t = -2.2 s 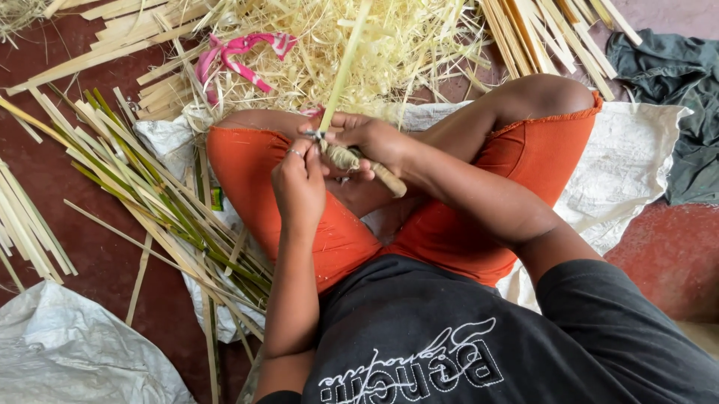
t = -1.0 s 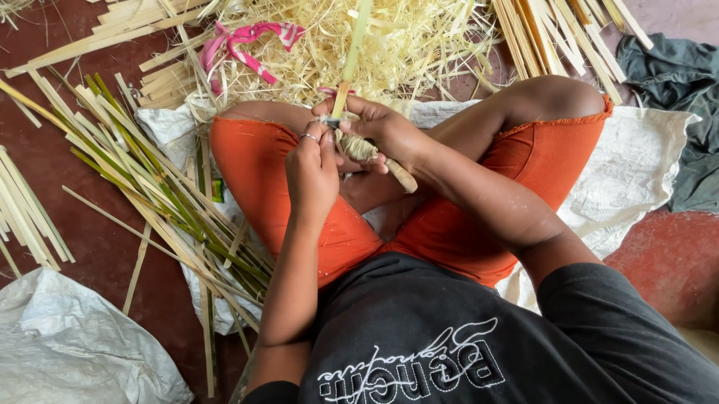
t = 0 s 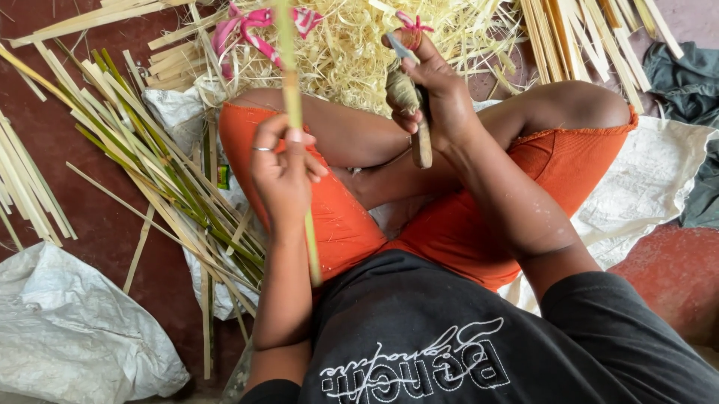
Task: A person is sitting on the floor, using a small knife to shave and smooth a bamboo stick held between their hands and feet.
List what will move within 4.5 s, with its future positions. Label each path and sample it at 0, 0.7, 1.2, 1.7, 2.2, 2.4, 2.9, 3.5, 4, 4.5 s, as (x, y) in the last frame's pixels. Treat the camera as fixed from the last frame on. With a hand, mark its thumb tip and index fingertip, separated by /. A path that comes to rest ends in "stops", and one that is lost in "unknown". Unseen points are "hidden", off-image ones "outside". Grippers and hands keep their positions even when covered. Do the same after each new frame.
small knife with twine-wrapped wooden handle: (409, 99) (386, 145) (402, 108) (371, 175) (376, 181) (387, 157) (373, 187) (378, 167) (374, 164) (379, 160)
thin green-yellow bamboo strip: (293, 107) (255, 100) (336, 119) (367, 66) (384, 79) (378, 79) (376, 82) (384, 55) (374, 43) (373, 45)
left hand: (292, 132)/(295, 124) (274, 95)/(273, 97) (321, 168)/(287, 129) (321, 160)/(335, 173) (319, 167)/(323, 174) (316, 184)/(319, 191) (320, 182)/(322, 186) (327, 174)/(328, 171) (330, 158)/(331, 157) (325, 171)/(329, 180)
right hand: (400, 64)/(388, 42) (371, 114)/(341, 72) (389, 59)/(360, 76) (347, 150)/(318, 122) (348, 148)/(320, 134) (366, 127)/(341, 117) (342, 160)/(314, 143) (350, 137)/(325, 129) (347, 124)/(317, 114) (361, 122)/(339, 125)

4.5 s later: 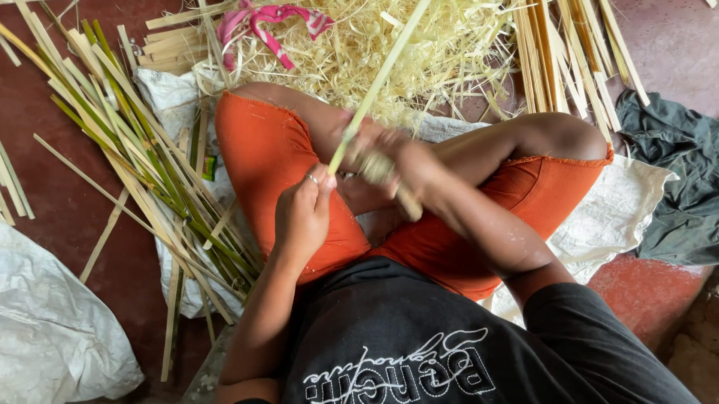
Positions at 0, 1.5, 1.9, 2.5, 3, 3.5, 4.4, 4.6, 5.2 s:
small knife with twine-wrapped wooden handle: (382, 173) (381, 175) (426, 123) (415, 120) (473, 55) (386, 128) (393, 137) (387, 142) (395, 145)
thin green-yellow bamboo strip: (390, 63) (373, 79) (391, 85) (395, 65) (322, 87) (342, 123) (352, 120) (348, 120) (337, 179)
left hand: (328, 179)/(331, 188) (329, 200)/(331, 207) (341, 211)/(334, 219) (328, 189)/(328, 186) (273, 218)/(278, 213) (314, 190)/(321, 182) (332, 168)/(337, 173) (329, 171)/(333, 180) (329, 194)/(332, 201)
right hand: (369, 135)/(347, 135) (367, 143)/(347, 125) (411, 87)/(395, 56) (405, 80)/(382, 58) (483, 24)/outside (380, 101)/(373, 69) (383, 104)/(362, 80) (376, 116)/(364, 85) (384, 115)/(367, 84)

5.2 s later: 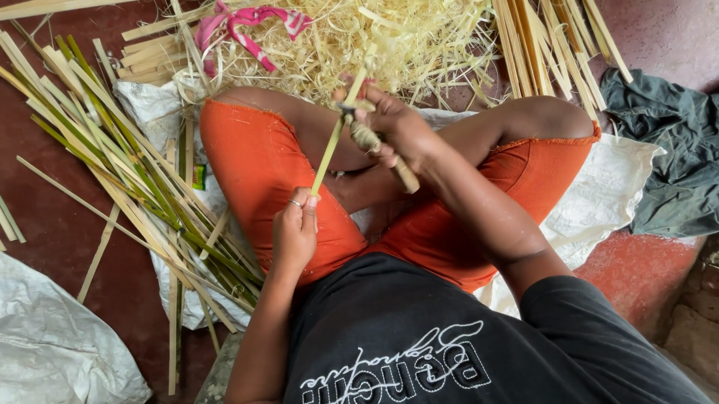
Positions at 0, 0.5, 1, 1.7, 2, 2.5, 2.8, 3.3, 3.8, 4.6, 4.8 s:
small knife with twine-wrapped wooden handle: (373, 144) (473, 50) (371, 150) (378, 143) (405, 95) (392, 114) (405, 93) (379, 104) (348, 147) (361, 133) (363, 135)
thin green-yellow bamboo strip: (318, 182) (294, 220) (308, 191) (315, 150) (356, 156) (351, 146) (275, 140) (193, 152) (296, 148) (322, 133) (324, 140)
left hand: (312, 198)/(317, 204) (291, 228)/(296, 227) (306, 198)/(313, 184) (308, 171)/(319, 172) (338, 185)/(347, 203) (347, 156)/(344, 159) (278, 131)/(271, 109) (175, 119)/(187, 99) (303, 130)/(308, 116) (319, 144)/(323, 142) (322, 148)/(325, 149)
right hand: (359, 114)/(339, 84) (478, 10)/outside (354, 120)/(336, 98) (363, 107)/(340, 81) (409, 64)/(391, 30) (393, 85)/(361, 54) (402, 53)/(387, 31) (368, 66)/(357, 53) (333, 120)/(313, 85) (346, 102)/(324, 87) (345, 105)/(325, 87)

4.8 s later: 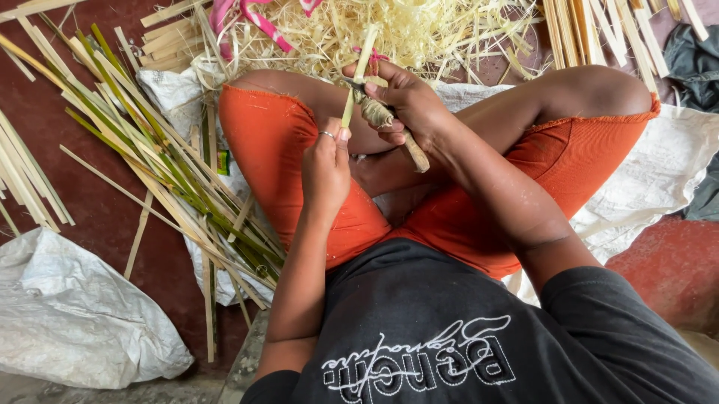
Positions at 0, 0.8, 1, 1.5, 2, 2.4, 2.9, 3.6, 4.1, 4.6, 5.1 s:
small knife with twine-wrapped wooden handle: (384, 120) (390, 109) (513, 19) (375, 125) (493, 2) (401, 87) (378, 99) (353, 143) (362, 149) (365, 156) (462, 21)
thin green-yellow bamboo strip: (344, 126) (347, 128) (327, 172) (329, 139) (291, 176) (230, 206) (145, 37) (337, 13) (352, 22) (360, 29) (382, 79)
left hand: (342, 135)/(345, 136) (341, 138)/(346, 140) (328, 175)/(330, 168) (325, 144)/(329, 146) (287, 184)/(293, 178) (291, 145)/(292, 151) (252, 48)/(220, 27) (309, 119)/(316, 107) (314, 138)/(320, 140) (317, 156)/(318, 166) (315, 213)/(315, 215)
right hand: (365, 88)/(345, 69) (371, 72)/(357, 61) outside (356, 89)/(346, 86) outside (374, 57)/(363, 66) (362, 65)/(356, 69) (329, 112)/(308, 93) (340, 116)/(313, 106) (341, 125)/(318, 117) outside

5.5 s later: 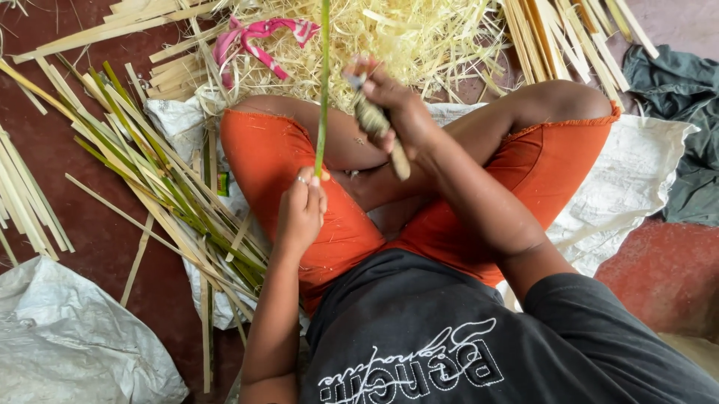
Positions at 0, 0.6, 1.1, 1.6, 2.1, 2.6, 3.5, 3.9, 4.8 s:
small knife with twine-wrapped wooden handle: (376, 122) (357, 161) (363, 165) (366, 163) (361, 176) (379, 140) (370, 166) (373, 144) (373, 143)
thin green-yellow bamboo strip: (325, 73) (324, 83) (339, 77) (345, 88) (330, 119) (345, 135) (336, 122) (339, 117) (340, 116)
left hand: (315, 180)/(328, 183) (316, 166)/(329, 166) (324, 168)/(336, 181) (328, 187)/(338, 196) (323, 160)/(333, 161) (332, 199)/(343, 201) (332, 152)/(340, 149) (331, 155)/(340, 160) (330, 175)/(335, 183)
right hand: (364, 91)/(350, 74) (341, 134)/(326, 112) (344, 143)/(321, 124) (349, 131)/(325, 115) (340, 154)/(320, 134) (368, 106)/(351, 89) (350, 138)/(326, 115) (356, 121)/(337, 99) (354, 121)/(334, 104)

